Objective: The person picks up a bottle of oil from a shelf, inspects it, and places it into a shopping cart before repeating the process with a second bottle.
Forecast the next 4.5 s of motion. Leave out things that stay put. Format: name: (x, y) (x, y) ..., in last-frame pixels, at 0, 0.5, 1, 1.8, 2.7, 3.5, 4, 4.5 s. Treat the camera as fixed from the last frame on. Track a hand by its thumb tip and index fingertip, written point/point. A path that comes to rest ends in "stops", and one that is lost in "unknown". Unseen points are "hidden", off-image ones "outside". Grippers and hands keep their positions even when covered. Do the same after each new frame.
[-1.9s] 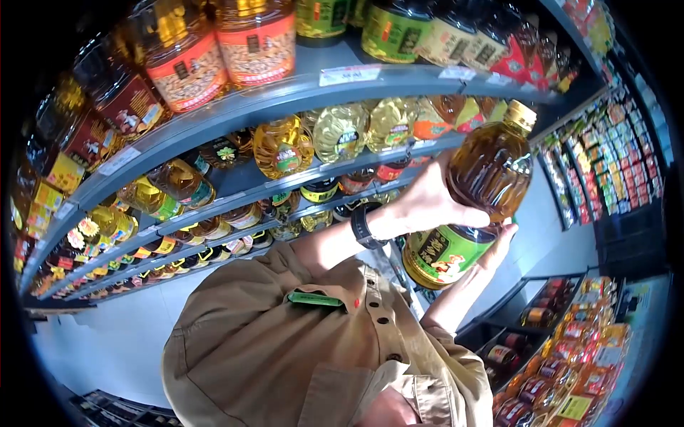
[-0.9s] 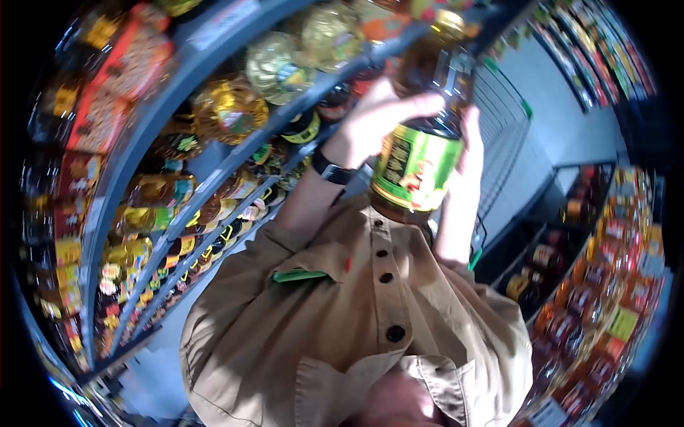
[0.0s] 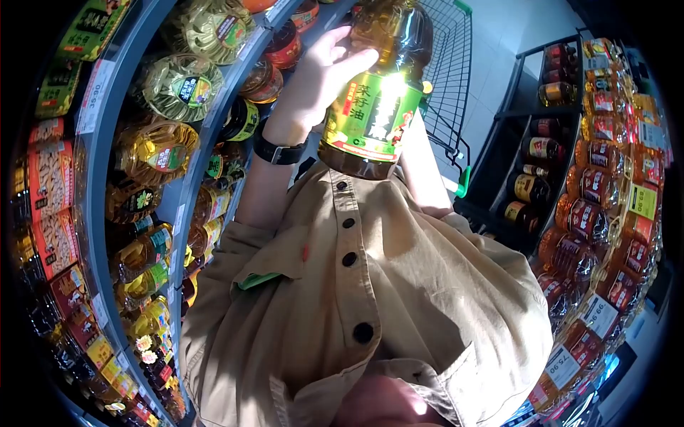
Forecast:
dark oil bottle with green label and gold cap: (379, 83) (355, 77) (348, 79) (369, 83) (398, 93) (429, 95) stops
left hand: (367, 52)/(361, 31) (323, 38)/(351, 41) (309, 39)/(344, 37) (359, 45)/(371, 40) (388, 78)/(374, 38) (399, 158)/(395, 103) (400, 162)/(394, 104) (406, 161)/(391, 103)
right hand: (395, 56)/(378, 53) (387, 50)/(372, 46) (388, 48)/(377, 44) (395, 57)/(378, 54) (424, 60)/(397, 48) (448, 69)/(414, 47) (457, 71)/(418, 43) (463, 73)/(419, 39)

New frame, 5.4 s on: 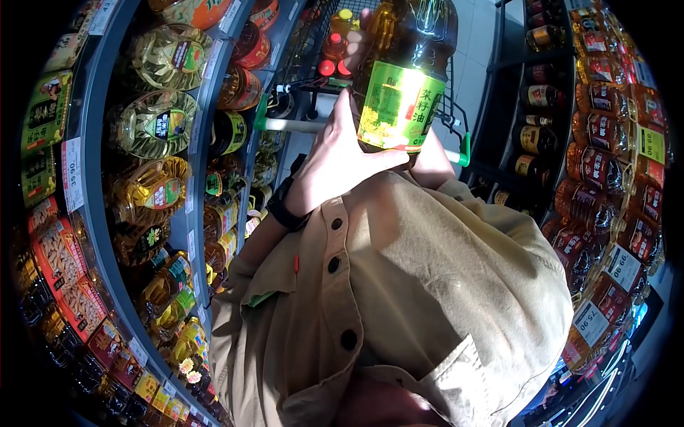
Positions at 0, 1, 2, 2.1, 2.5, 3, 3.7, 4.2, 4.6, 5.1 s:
dark oil bottle with green label and gold cap: (406, 70) (403, 69) (371, 62) (373, 61) (356, 52) (349, 55) (330, 78) (321, 72) (320, 69) (318, 65)
left hand: (396, 154)/(348, 87) (392, 152)/(347, 86) (350, 126)/(332, 73) (350, 125)/(331, 69) (367, 100)/(324, 26) (361, 57)/(322, 13) (273, 42)/(330, 31) (276, 44)/(312, 25) (276, 51)/(316, 29) (278, 56)/(312, 29)
right hand: (421, 37)/(362, 10) (399, 23)/(359, 7) (384, 6)/outside (389, 4)/outside (418, 0)/(389, 7) (400, 10)/(383, 11) (354, 23)/(329, 16) (338, 23)/(317, 18) (330, 45)/(314, 28) (331, 59)/(315, 35)

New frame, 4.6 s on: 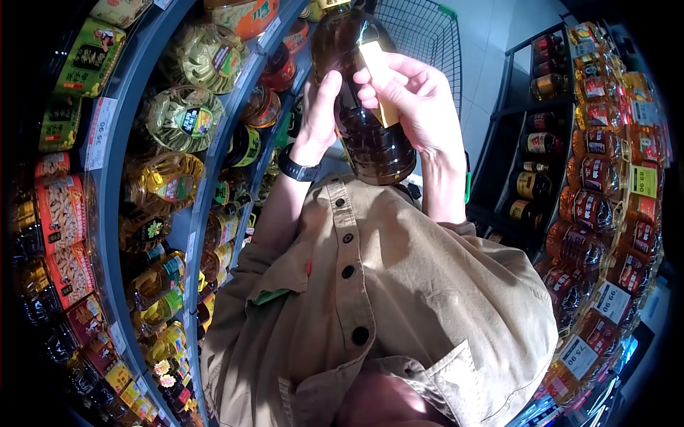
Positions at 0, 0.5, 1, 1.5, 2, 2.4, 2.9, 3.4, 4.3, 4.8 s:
dark oil bottle with green label and gold cap: (361, 94) (361, 90) (365, 80) (366, 77) (358, 88) (318, 149) (366, 136) (453, 61) (427, 58) (422, 58)
left hand: (328, 71)/(359, 60) (330, 76)/(355, 59) (365, 99)/(331, 42) (382, 101)/(326, 47) (372, 116)/(320, 52) (337, 199)/(307, 100) (383, 171)/(366, 88) (456, 75)/(446, 30) (401, 61)/(404, 58) (420, 68)/(416, 47)
right hand: (378, 75)/(364, 59) (377, 86)/(366, 65) (401, 67)/(393, 90) (418, 59)/(407, 91) (400, 70)/(399, 101) (340, 133)/(376, 140) (409, 140)/(413, 123) (457, 59)/(454, 53) (438, 52)/(429, 47) (426, 54)/(425, 54)

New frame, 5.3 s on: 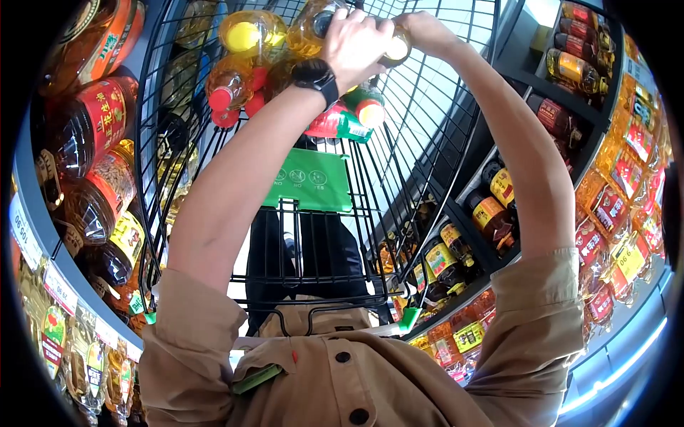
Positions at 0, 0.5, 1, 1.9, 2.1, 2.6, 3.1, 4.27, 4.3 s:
wire shopping cart with green trim: (315, 133) (315, 133) (315, 133) (293, 158) (297, 156) (299, 160) (330, 135) (338, 130) (338, 130)
left hand: (378, 58)/(384, 26) (393, 89)/(398, 66) outside outside outside outside outside (264, 302)/(242, 288) (265, 301)/(243, 288)
right hand: (403, 36)/(395, 27) (416, 34)/(414, 29) (347, 277)/(339, 260) (317, 311)/(329, 303) (320, 304)/(333, 298) (321, 305)/(335, 297) (331, 298)/(343, 291) (362, 291)/(373, 287) (363, 291)/(373, 287)

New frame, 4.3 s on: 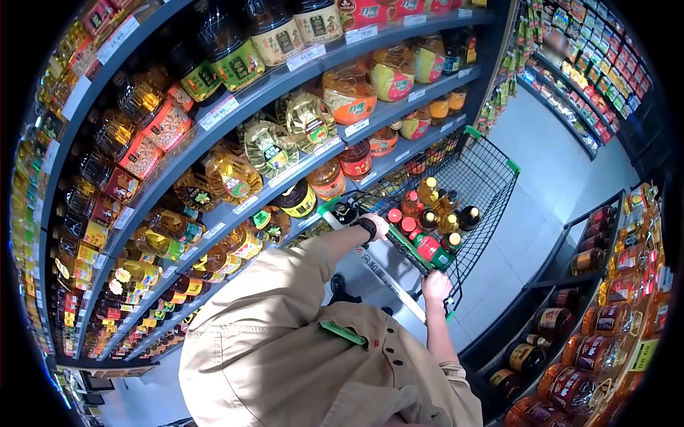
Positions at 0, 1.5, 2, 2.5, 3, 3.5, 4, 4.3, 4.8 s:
wire shopping cart with green trim: (444, 213) (467, 192) (474, 186) (477, 181) (486, 176) (491, 172) (501, 167) (503, 163) (507, 153)
left hand: (384, 241)/(379, 232) (433, 215)/(425, 208) (441, 212)/(434, 203) (446, 208)/(437, 199) (457, 199)/(450, 194) (464, 188)/(458, 186) (473, 186)/(465, 180) (477, 181)/(469, 176) (484, 168)/(477, 164)
right hand: (423, 277)/(429, 278) (462, 248)/(469, 247) (470, 243)/(475, 243) (476, 239)/(481, 239) (488, 230)/(493, 229) (497, 219)/(502, 220) (503, 212)/(508, 214) (506, 207)/(511, 210) (512, 194)/(516, 196)

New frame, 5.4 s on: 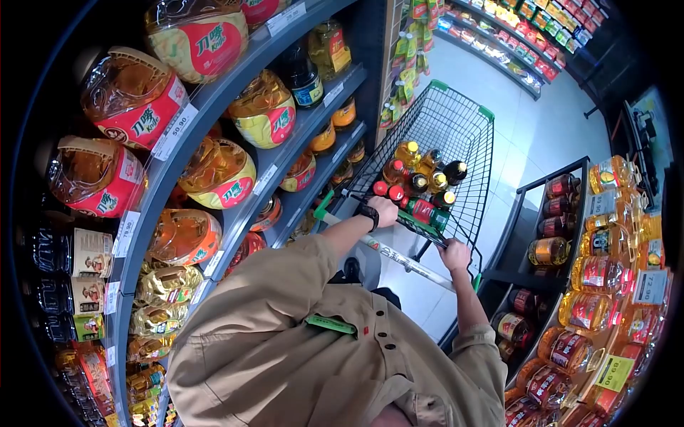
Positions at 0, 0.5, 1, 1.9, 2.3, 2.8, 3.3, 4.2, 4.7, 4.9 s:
wire shopping cart with green trim: (430, 173) (435, 162) (447, 149) (463, 140) (465, 140) (462, 142) (458, 137) stops
left hand: (395, 220)/(387, 215) (400, 211)/(394, 207) (412, 194)/(406, 191) (429, 176)/(422, 174) stops
right hand: (438, 244)/(445, 244) (444, 237)/(451, 236) (458, 218)/(463, 219) (471, 202)/(476, 202) stops

